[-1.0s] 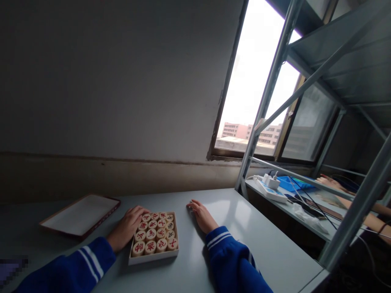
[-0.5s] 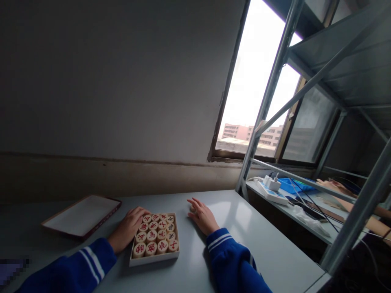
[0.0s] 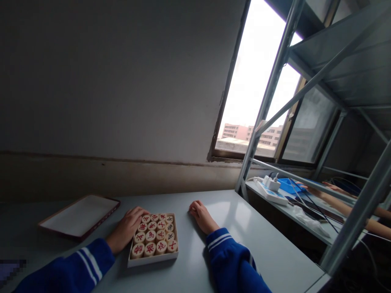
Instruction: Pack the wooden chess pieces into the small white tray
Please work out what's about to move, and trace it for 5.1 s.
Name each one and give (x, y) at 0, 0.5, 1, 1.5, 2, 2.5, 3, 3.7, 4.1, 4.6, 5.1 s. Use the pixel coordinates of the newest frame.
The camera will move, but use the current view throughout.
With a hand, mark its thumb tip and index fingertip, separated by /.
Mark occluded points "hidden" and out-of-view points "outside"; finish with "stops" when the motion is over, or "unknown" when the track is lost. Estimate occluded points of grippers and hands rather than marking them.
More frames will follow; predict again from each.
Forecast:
round wooden chess piece: hidden hidden hidden hidden hidden hidden hidden hidden (202, 203) (210, 202) (210, 202)
round wooden chess piece: hidden hidden hidden hidden hidden hidden hidden hidden (205, 209) (213, 208) hidden
round wooden chess piece: hidden hidden hidden hidden hidden hidden hidden hidden (207, 215) (216, 214) hidden
right hand: (193, 211)/(189, 211) (194, 211)/(186, 208) (194, 210)/(186, 207) (194, 210)/(186, 206) (193, 210)/(185, 204) (193, 211)/(186, 203) (188, 211)/(186, 203) (196, 209)/(188, 204) (206, 207)/(200, 201) (213, 206)/(208, 201) (212, 206)/(208, 200)

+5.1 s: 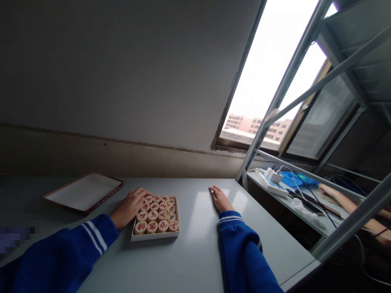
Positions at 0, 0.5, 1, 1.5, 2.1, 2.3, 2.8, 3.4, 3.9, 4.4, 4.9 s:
round wooden chess piece with red character: (173, 225) (173, 225) (173, 225) (173, 225) (173, 225) (173, 225) (173, 225) (173, 224) (174, 223) (174, 222) (183, 210)
right hand: (212, 192)/(208, 187) (212, 193)/(208, 187) (213, 192)/(209, 187) (213, 192)/(209, 188) (211, 189)/(211, 181) (195, 192)/(193, 187) (170, 220)/(170, 215) (174, 229)/(174, 221) (175, 231)/(170, 223) (176, 226)/(172, 217) (180, 210)/(179, 207)

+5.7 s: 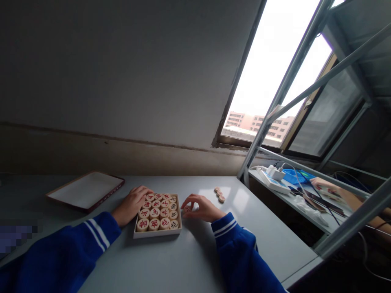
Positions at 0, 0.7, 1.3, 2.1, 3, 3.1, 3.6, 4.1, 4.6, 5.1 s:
round wooden chess piece with red character: (186, 212) (211, 206) (219, 203) (226, 203) (225, 203) (225, 203) (224, 203) (225, 207) hidden hidden
round wooden chess piece with red character: (166, 196) (166, 196) (166, 196) (166, 196) (166, 196) (166, 196) (166, 196) (162, 198) (209, 191) (209, 195)
right hand: (183, 216)/(181, 209) (210, 207)/(208, 204) (218, 202)/(219, 189) (225, 203)/(221, 193) (225, 203)/(220, 194) (225, 203)/(221, 194) (223, 196)/(221, 192) (164, 202)/(158, 197) (208, 189)/(206, 188) (176, 205)/(172, 199)

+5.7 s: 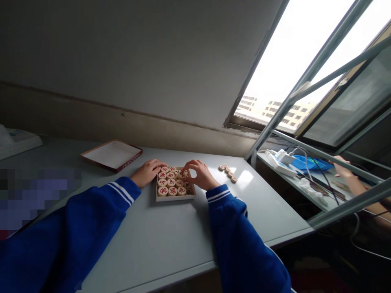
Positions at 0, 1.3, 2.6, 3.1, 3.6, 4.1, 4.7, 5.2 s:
round wooden chess piece with red character: (184, 174) (225, 172) hidden hidden hidden hidden hidden hidden
round wooden chess piece with red character: (180, 182) (191, 178) (222, 174) (222, 174) hidden hidden hidden hidden
round wooden chess piece with red character: (181, 190) (181, 190) (182, 189) (195, 180) (223, 175) (225, 176) (231, 181) hidden
right hand: (183, 178)/(182, 172) (188, 181)/(187, 176) (181, 197)/(178, 188) (193, 182)/(194, 178) (225, 178)/(222, 172) (224, 176)/(221, 174) (230, 180)/(232, 179) (221, 178)/(221, 178)

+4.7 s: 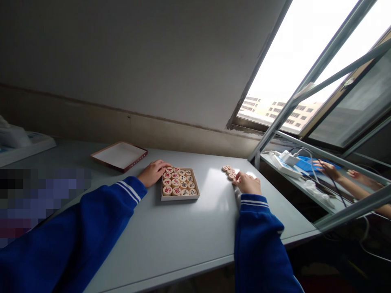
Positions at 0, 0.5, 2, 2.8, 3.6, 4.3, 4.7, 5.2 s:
round wooden chess piece with red character: (175, 169) (175, 169) (220, 169) (221, 168) hidden hidden hidden hidden
round wooden chess piece with red character: (175, 175) (175, 175) (175, 175) (175, 175) (196, 170) (216, 170) (221, 170) hidden
round wooden chess piece with red character: (175, 182) (175, 182) (175, 182) (175, 182) (175, 182) (175, 182) (178, 180) (211, 178)
right hand: (234, 180)/(236, 180) (224, 179)/(224, 179) (220, 167)/(220, 166) (191, 170)/(189, 164) (193, 171)/(196, 167) (213, 171)/(212, 170) (178, 188)/(175, 179) (210, 178)/(212, 176)

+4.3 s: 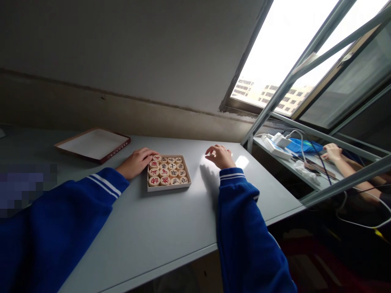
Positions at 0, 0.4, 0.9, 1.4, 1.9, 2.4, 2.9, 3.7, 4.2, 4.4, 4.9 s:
round wooden chess piece with red character: (164, 172) (166, 169) (203, 164) (212, 163) (218, 161) hidden hidden hidden hidden hidden hidden
round wooden chess piece with red character: (166, 181) (166, 181) (166, 181) (166, 181) (164, 180) (190, 163) (221, 166) (226, 167) stops
round wooden chess piece with red character: (156, 158) (156, 158) (156, 158) (156, 158) (156, 158) (156, 158) (156, 158) (158, 154) (187, 148) (207, 155) (208, 154)
right hand: (205, 157)/(204, 156) (167, 176)/(163, 167) (202, 164)/(204, 162) (214, 162)/(213, 160) (167, 182)/(163, 177) (187, 167)/(185, 165) (222, 165)/(219, 164) (167, 163)/(159, 155) (187, 151)/(185, 148) (207, 153)/(206, 151) (158, 169)/(153, 162)

